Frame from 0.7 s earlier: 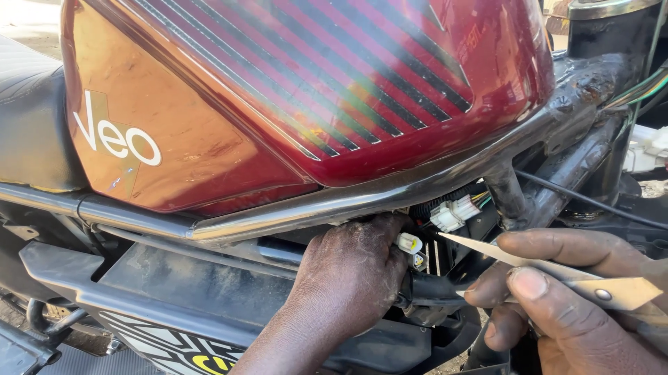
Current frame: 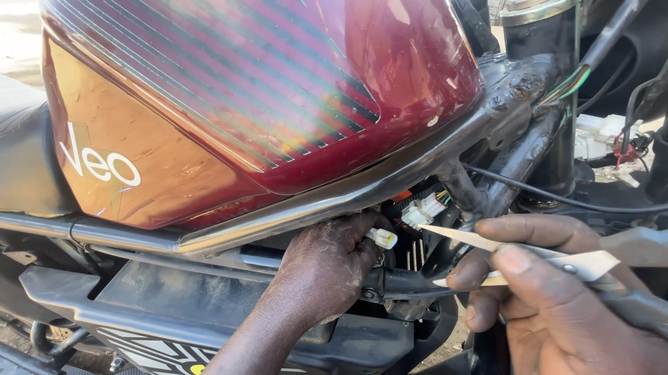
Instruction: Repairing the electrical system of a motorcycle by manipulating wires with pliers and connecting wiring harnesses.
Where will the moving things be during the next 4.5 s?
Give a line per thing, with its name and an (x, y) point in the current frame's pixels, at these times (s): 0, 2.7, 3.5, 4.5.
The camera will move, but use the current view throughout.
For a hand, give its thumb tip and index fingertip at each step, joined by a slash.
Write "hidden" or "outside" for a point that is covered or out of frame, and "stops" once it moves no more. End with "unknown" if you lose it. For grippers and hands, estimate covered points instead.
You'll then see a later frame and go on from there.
metal scissors: (558, 266) (569, 347) outside hidden
small white wire connector: (382, 239) (377, 249) (363, 240) (362, 244)
left hand: (370, 243)/(391, 230) (370, 253)/(389, 235) (351, 254)/(377, 240) (353, 247)/(363, 236)
right hand: (515, 257)/(485, 238) (464, 304)/(427, 266) (395, 254)/(381, 243) (376, 270)/(361, 239)

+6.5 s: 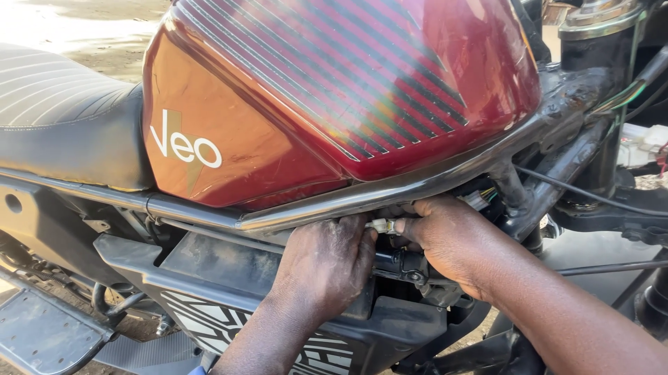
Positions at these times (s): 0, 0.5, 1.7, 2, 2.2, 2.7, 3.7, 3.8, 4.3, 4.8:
left hand: (370, 232)/(359, 235) (373, 230)/(360, 234) (377, 228)/(363, 236) (378, 228)/(365, 235) (377, 228)/(365, 233) (374, 236)/(367, 226) (376, 235)/(372, 230) (378, 237)/(373, 233) (386, 224)/(377, 238) (383, 221)/(376, 237)
right hand: (395, 225)/(375, 216) (400, 224)/(387, 219) (402, 229)/(383, 203) (400, 230)/(382, 203) (405, 230)/(383, 209) (403, 230)/(392, 214) (374, 216)/(390, 196) (373, 222)/(377, 195) (380, 207)/(387, 217) (381, 208)/(387, 215)

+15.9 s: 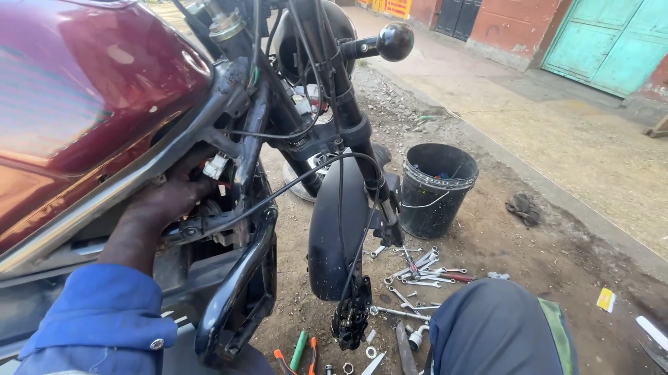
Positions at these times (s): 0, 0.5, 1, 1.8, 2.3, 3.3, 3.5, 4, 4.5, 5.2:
left hand: (217, 181)/(213, 150) (228, 172)/(221, 145) (214, 186)/(199, 157) (336, 151)/(331, 138) (339, 158)/(317, 104) (289, 108)/(289, 93) (290, 114)/(290, 110) (315, 167)/(310, 172) (292, 110)/(303, 86) (309, 122)/(308, 111)

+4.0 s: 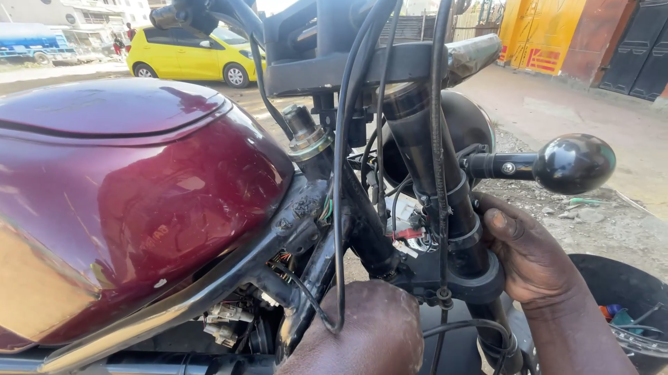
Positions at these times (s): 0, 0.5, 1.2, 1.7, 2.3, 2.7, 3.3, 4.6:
left hand: (401, 335)/(393, 327) (379, 249)/(402, 211) (401, 275)/(404, 247) (411, 259)/(406, 218) (408, 255)/(400, 190) (374, 239)/(396, 201) (414, 233)/(400, 201) (386, 230)/(383, 194)
right hand: (491, 215)/(458, 194) (500, 210)/(457, 194) (481, 201)/(447, 201) (502, 210)/(449, 194) (501, 226)/(434, 205) (478, 233)/(455, 219) (396, 322)/(420, 231) (397, 348)/(409, 243)

